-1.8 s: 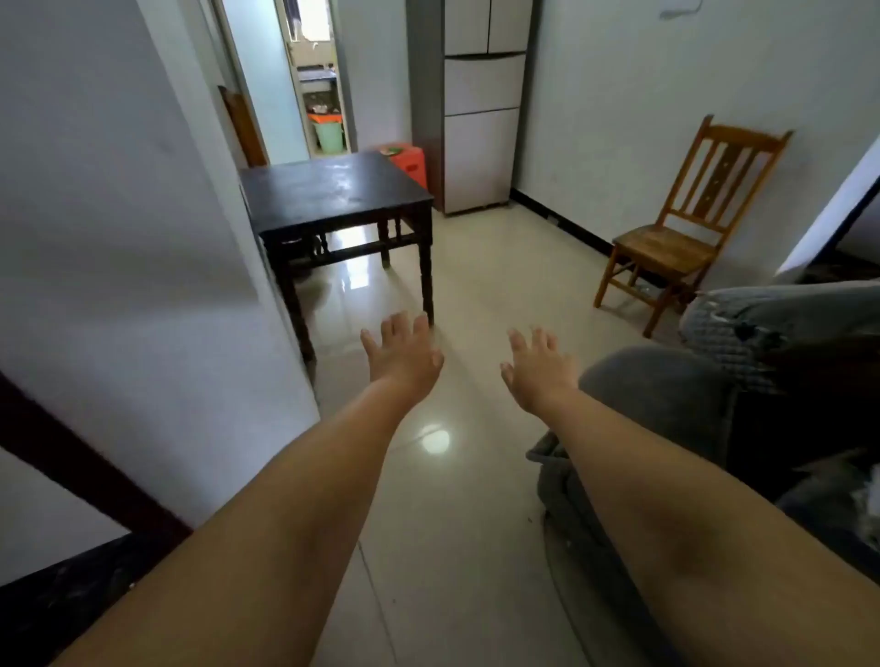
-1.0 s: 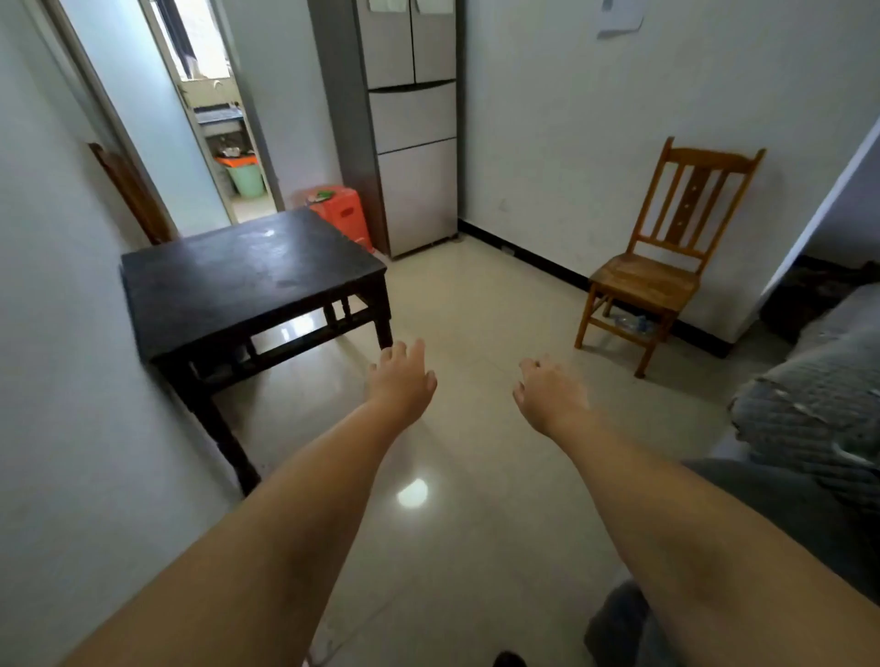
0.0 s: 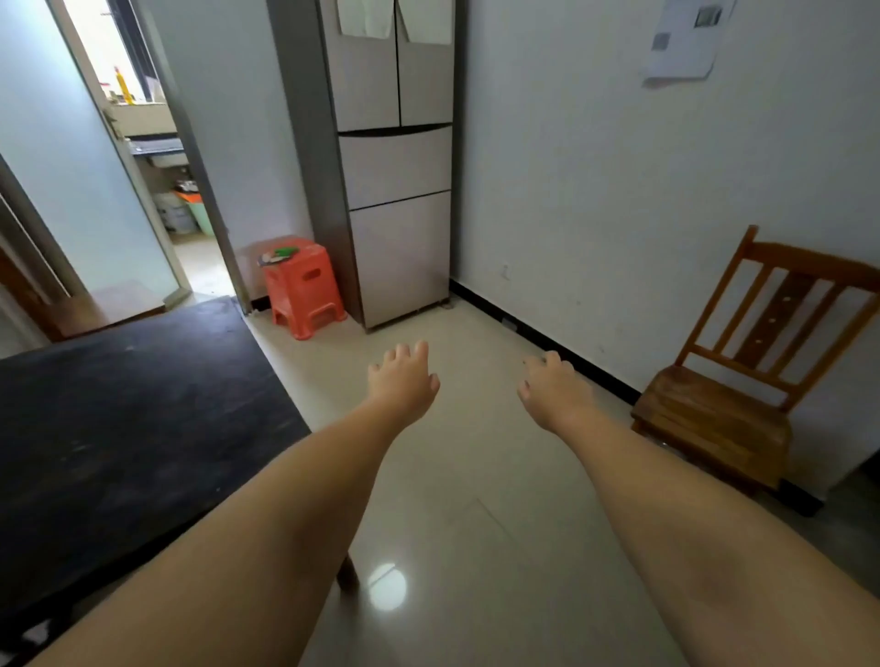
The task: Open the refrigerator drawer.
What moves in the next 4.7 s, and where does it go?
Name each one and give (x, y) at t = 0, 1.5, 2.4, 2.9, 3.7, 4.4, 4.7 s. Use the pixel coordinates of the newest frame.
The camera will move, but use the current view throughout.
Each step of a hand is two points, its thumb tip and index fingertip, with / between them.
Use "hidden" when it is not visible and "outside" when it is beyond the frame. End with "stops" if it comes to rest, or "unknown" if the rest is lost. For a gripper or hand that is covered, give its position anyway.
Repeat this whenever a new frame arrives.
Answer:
refrigerator middle door: (397, 166) (397, 166) (397, 166) (403, 159) (443, 174) (483, 173) (487, 174)
left hand: (432, 372)/(420, 346) (375, 184)/(367, 181) (353, 157)/(340, 161) (352, 153)/(343, 159) (435, 150)/(439, 137) (508, 144)/(512, 135) (514, 145)/(519, 133)
right hand: (523, 378)/(530, 364) (414, 183)/(416, 181) (366, 147)/(366, 137) (368, 150)/(364, 140) (452, 137)/(446, 138) (518, 144)/(523, 136) (527, 143)/(531, 135)

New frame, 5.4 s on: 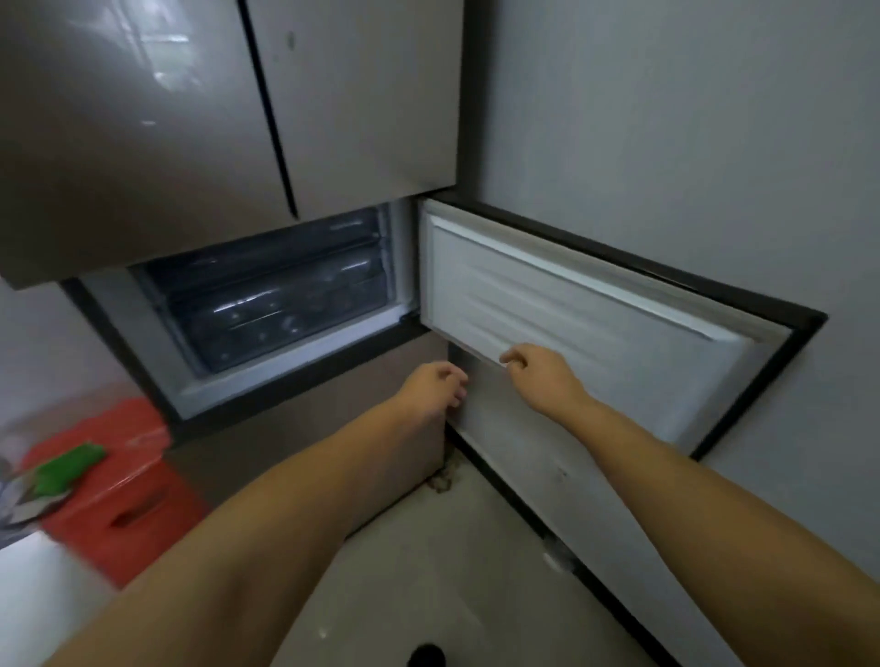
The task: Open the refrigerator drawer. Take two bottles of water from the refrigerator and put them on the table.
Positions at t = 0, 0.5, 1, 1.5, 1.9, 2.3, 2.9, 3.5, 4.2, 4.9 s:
clear plastic refrigerator drawer: (286, 309) (286, 309) (299, 316) (315, 322) (344, 350) (358, 362) stops
water bottle with red and white label: hidden hidden hidden hidden (243, 355) (243, 355) (243, 355) (235, 366) (263, 331) (422, 403)
water bottle with red and white label: hidden hidden hidden hidden (304, 336) (304, 336) (304, 336) (295, 345) (317, 311) (481, 379)
left hand: (453, 377)/(461, 384) (286, 333)/(298, 329) (231, 318)/(224, 299) (242, 338)/(241, 320) (274, 392)/(273, 377) (289, 412)/(277, 401) (284, 338)/(293, 347) (271, 348)/(209, 378) (254, 299)/(266, 315) (435, 377)/(438, 389)
right hand: (516, 363)/(502, 359) (345, 315)/(338, 318) (340, 273)/(335, 275) (357, 295)/(349, 289) (395, 331)/(387, 329) (410, 351)/(402, 342) (354, 313)/(350, 326) (276, 363)/(305, 320) (288, 298)/(308, 306) (454, 375)/(460, 363)

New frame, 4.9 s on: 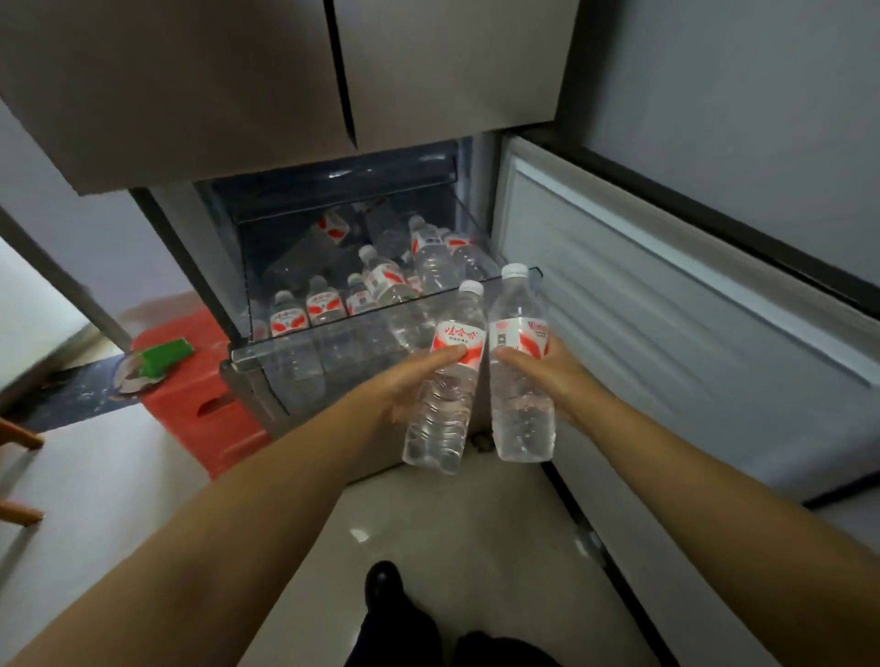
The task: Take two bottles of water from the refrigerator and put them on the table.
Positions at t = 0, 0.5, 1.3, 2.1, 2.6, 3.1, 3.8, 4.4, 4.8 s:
water bottle with red and white label: (448, 378) (494, 443) outside hidden hidden hidden hidden hidden hidden
water bottle with red and white label: (521, 366) (599, 501) outside hidden hidden hidden hidden hidden hidden
left hand: (468, 353)/(472, 366) (526, 442)/(514, 441) outside unknown
right hand: (492, 354)/(505, 341) (573, 470)/(618, 465) outside unknown

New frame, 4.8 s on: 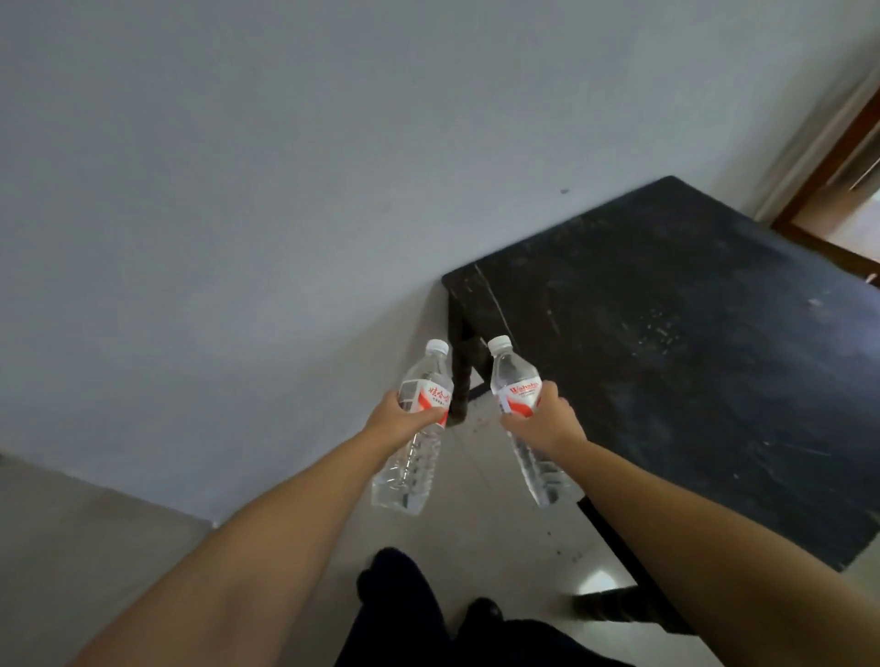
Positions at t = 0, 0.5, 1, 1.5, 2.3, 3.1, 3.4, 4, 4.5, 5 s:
water bottle with red and white label: (415, 428) (475, 305) (598, 263) (645, 198) (655, 197) (655, 197) hidden hidden hidden hidden
water bottle with red and white label: (528, 422) (565, 359) (672, 327) (707, 268) (711, 252) (711, 252) hidden hidden hidden hidden
left hand: (446, 411)/(418, 400) (501, 270)/(483, 264) (626, 223)/(611, 208) (673, 172)/(657, 153) (586, 218)/(590, 208) (380, 299)/(376, 305) (336, 377)/(329, 381) outside outside unknown
right hand: (502, 415)/(535, 388) (528, 287)/(562, 287) (660, 233)/(692, 240) (700, 187)/(740, 185) (641, 253)/(639, 258) (439, 298)/(441, 309) (383, 342)/(388, 350) (290, 565)/(296, 555) outside unknown

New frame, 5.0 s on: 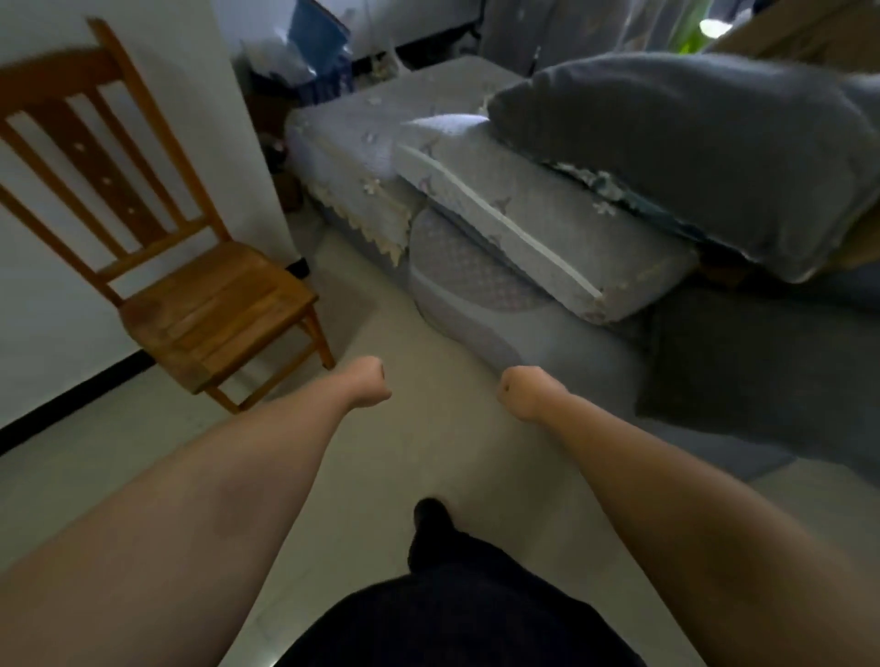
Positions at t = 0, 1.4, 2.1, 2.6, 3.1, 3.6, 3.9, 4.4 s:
left hand: (386, 387)/(379, 387) outside outside unknown
right hand: (506, 388)/(505, 399) outside outside unknown

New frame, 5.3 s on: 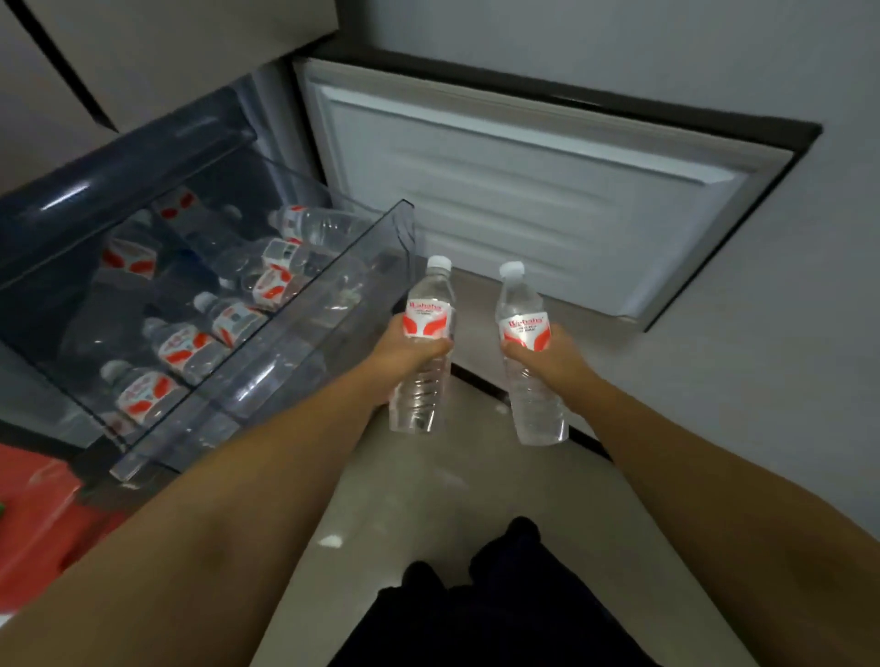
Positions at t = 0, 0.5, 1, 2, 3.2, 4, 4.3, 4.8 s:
water bottle with red and white label: (425, 347) (589, 417) outside outside hidden hidden hidden hidden
water bottle with red and white label: (529, 355) (688, 468) outside outside hidden hidden hidden hidden
left hand: (455, 346)/(433, 328) (619, 433)/(593, 385) outside outside unknown
right hand: (498, 345)/(509, 340) (667, 444)/(674, 446) outside outside unknown

